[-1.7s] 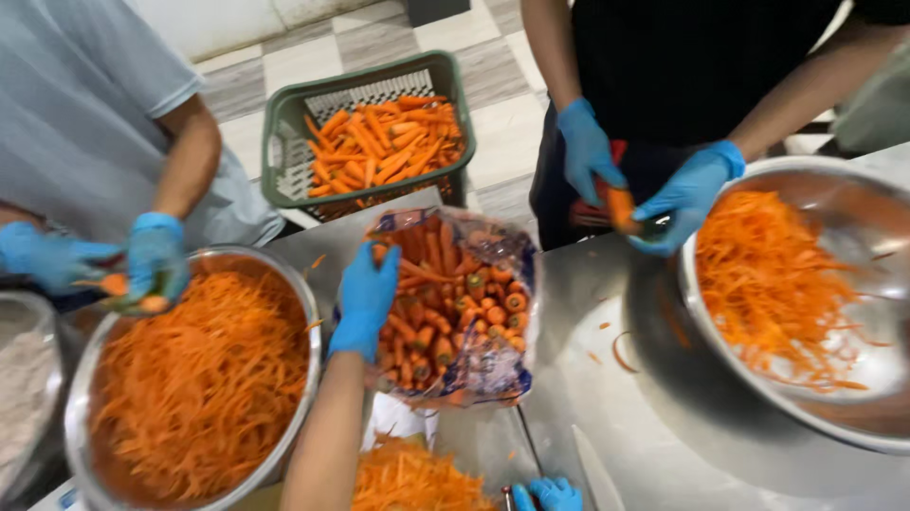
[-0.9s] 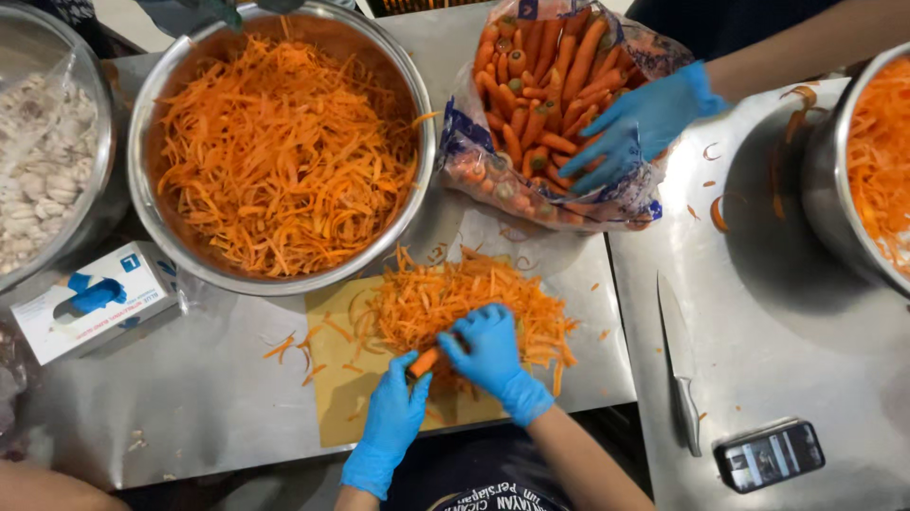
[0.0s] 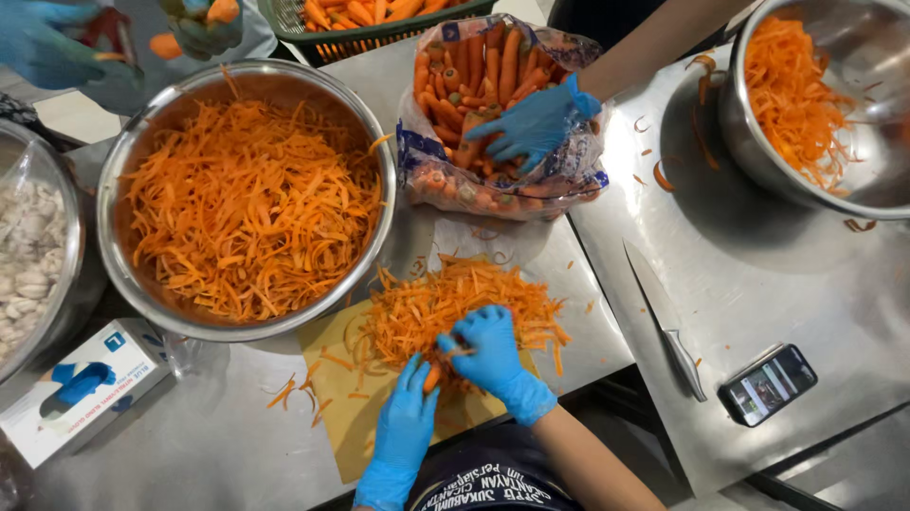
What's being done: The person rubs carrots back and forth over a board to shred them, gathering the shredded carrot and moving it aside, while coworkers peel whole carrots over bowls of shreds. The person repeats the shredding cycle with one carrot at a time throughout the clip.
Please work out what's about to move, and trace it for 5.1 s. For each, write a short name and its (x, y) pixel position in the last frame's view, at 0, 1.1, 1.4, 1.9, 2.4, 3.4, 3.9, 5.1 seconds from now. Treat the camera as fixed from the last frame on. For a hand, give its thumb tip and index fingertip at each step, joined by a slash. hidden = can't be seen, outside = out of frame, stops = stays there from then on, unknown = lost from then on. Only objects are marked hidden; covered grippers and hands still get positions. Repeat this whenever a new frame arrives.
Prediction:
slender orange carrot: (434, 373) (441, 364) (445, 362) (435, 369) (443, 366) (440, 313) (426, 343) (434, 360)
red vegetable peeler: (462, 349) (493, 319) (509, 311) hidden hidden (510, 343) (468, 337) (478, 338)
left hand: (434, 392)/(423, 363) (425, 394)/(415, 371) (430, 392)/(420, 370) (427, 399)/(426, 377) (422, 404)/(417, 384) (439, 313)/(459, 307) (417, 342)/(414, 335) (422, 366)/(415, 357)
right hand: (447, 337)/(462, 339) (474, 315)/(492, 330) (481, 311)/(502, 325) (452, 338)/(477, 345) (470, 326)/(493, 340) (515, 320)/(525, 338) (454, 328)/(467, 333) (460, 330)/(482, 339)

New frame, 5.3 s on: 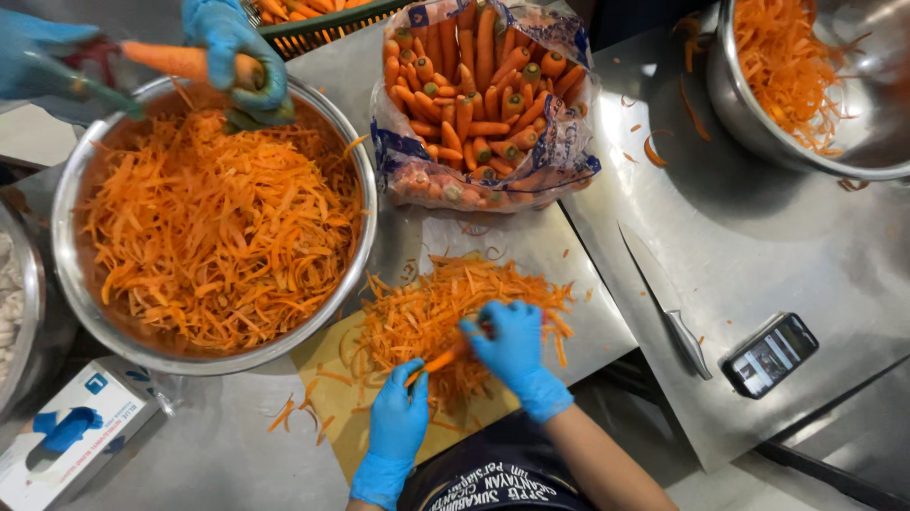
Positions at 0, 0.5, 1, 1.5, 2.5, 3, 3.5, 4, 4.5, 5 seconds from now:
slender orange carrot: (438, 362) (450, 356) (454, 360) (452, 372) (456, 372) (472, 279) hidden hidden hidden hidden
thick orange carrot: hidden hidden hidden hidden hidden hidden hidden (432, 88) (440, 352) (444, 361)
red vegetable peeler: (483, 328) (502, 326) (490, 332) (474, 355) (486, 334) (505, 336) (538, 311) (535, 321) (500, 330) (487, 320)
left hand: (423, 378)/(416, 366) (436, 384)/(431, 369) (434, 408)/(443, 380) (440, 417)/(450, 393) (440, 429)/(447, 408) (435, 261)/(434, 254) (468, 50)/(450, 29) (413, 96)/(394, 79) (430, 381)/(411, 365) (434, 391)/(418, 366)
right hand: (465, 327)/(487, 325) (468, 328)/(492, 330) (467, 332)/(490, 331) (465, 342)/(488, 340) (465, 341)/(487, 337) (490, 315)/(509, 316) (508, 306)/(531, 302) (508, 313)/(527, 313) (485, 334)/(496, 335) (476, 311)/(493, 317)

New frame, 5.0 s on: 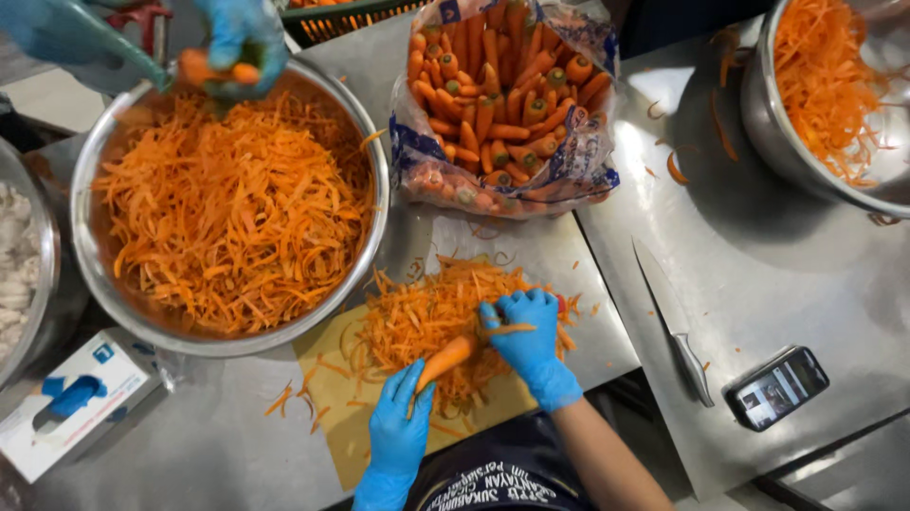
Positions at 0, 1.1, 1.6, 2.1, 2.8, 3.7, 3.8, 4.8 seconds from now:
thick orange carrot: (444, 362) (459, 317) (450, 321) (447, 314) (449, 310) (446, 307) (451, 319) (445, 319)
red vegetable peeler: (491, 324) (494, 339) (498, 357) (477, 337) (475, 335) (468, 332) (489, 350) (463, 339)
left hand: (431, 391)/(417, 364) (454, 297)/(451, 282) (436, 284)/(433, 279) (439, 287)/(441, 274) (447, 290)/(436, 294) (438, 291)/(435, 272) (439, 294)/(438, 274) (433, 303)/(435, 281)
right hand: (480, 314)/(497, 322) (496, 360)/(510, 316) (485, 369)/(498, 326) (475, 354)/(491, 313) (473, 359)/(489, 319) (469, 355)/(484, 314) stops

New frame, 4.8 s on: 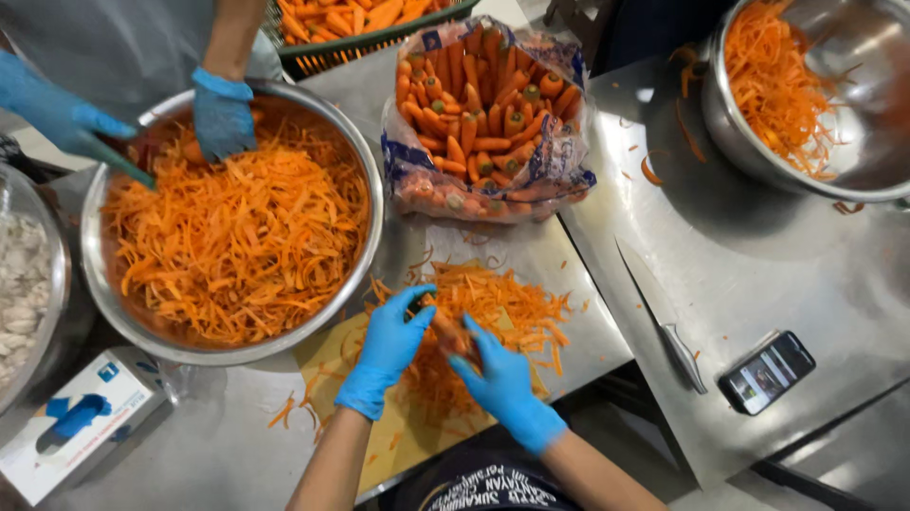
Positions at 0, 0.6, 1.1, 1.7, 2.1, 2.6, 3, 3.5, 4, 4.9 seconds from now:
thick orange carrot: (442, 325) (434, 332) (442, 331) (424, 328) (433, 343) (435, 307) (448, 313) (450, 316) (438, 309) (423, 342)
red vegetable peeler: (461, 345) (460, 342) (479, 363) (478, 349) (544, 303) (522, 335) (483, 330) (493, 348) (464, 327) (449, 345)
left hand: (430, 310)/(430, 289) (425, 318)/(430, 297) (427, 314)/(431, 298) (399, 319)/(401, 295) (408, 346)/(418, 318) (447, 319)/(440, 295) (448, 310)/(436, 289) (441, 301)/(426, 278) (429, 310)/(424, 291) (405, 355)/(410, 332)
right hand: (464, 366)/(476, 325) (464, 366)/(477, 326) (462, 372)/(474, 331) (470, 364)/(475, 322) (530, 316)/(543, 280) (512, 347)/(525, 307) (473, 348)/(489, 301) (481, 361)/(488, 321) (472, 353)/(482, 310) (466, 368)/(461, 324)

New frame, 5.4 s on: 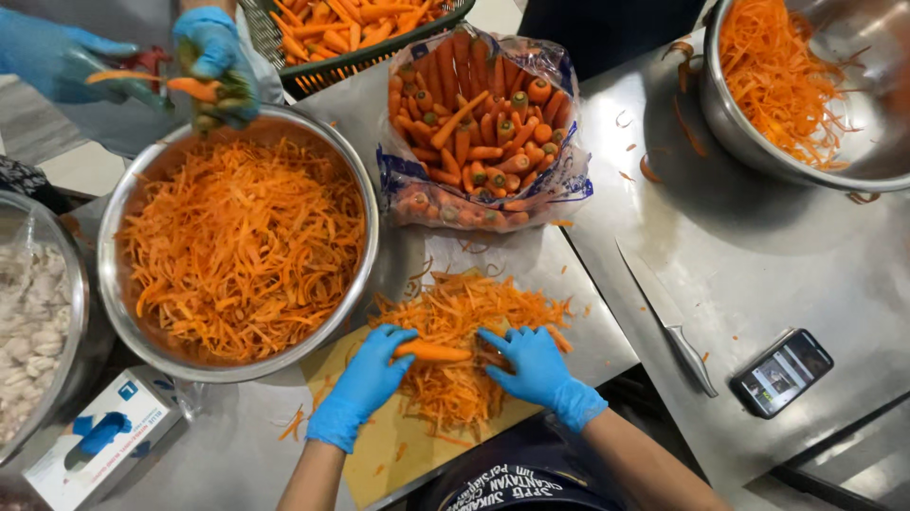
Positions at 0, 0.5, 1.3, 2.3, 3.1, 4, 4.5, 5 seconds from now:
thick orange carrot: (432, 351) (421, 362) (437, 175) hidden hidden hidden hidden hidden
tapered orange carrot: hidden hidden hidden (415, 96) (439, 340) (432, 336) (434, 349) (430, 355)
red vegetable peeler: (489, 349) (457, 361) (500, 351) (521, 337) (485, 351) (477, 339) (478, 353) (458, 352)
left hand: (411, 358)/(413, 331) (401, 379)/(401, 350) (367, 151)/(394, 148) (427, 90)/(407, 83) (417, 338)/(410, 329) (417, 335)/(415, 320) (407, 360)/(416, 337) (400, 375)/(411, 358)
right hand: (472, 370)/(467, 331) (459, 377)/(448, 336) (483, 358)/(470, 316) (507, 324)/(504, 293) (478, 367)/(473, 324) (473, 360)/(472, 317) (464, 369)/(459, 329) (465, 371)/(456, 330)

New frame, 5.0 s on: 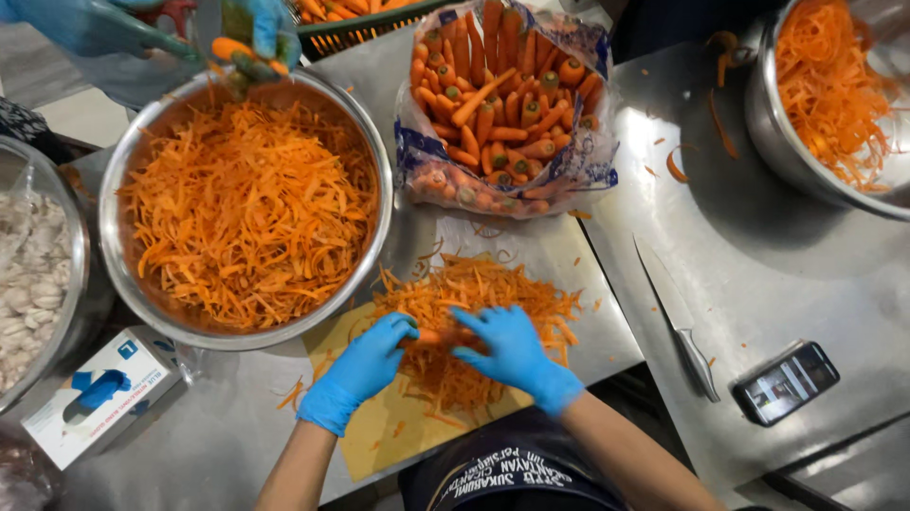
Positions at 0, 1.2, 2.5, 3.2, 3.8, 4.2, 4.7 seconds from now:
red vegetable peeler: (461, 335) (468, 331) (525, 322) (474, 334) (488, 342) (464, 334) (479, 343)
left hand: (402, 354)/(413, 338) (407, 392)/(424, 374) (462, 345)/(464, 302) (428, 314)/(422, 308) (423, 312)/(420, 310) (420, 314)/(418, 309) (413, 316)/(407, 317)
right hand: (466, 355)/(461, 312) (469, 349)/(450, 314) (518, 333)/(523, 295) (465, 352)/(475, 306) (466, 352)/(473, 306) (459, 354)/(465, 309) (463, 359)/(468, 315)

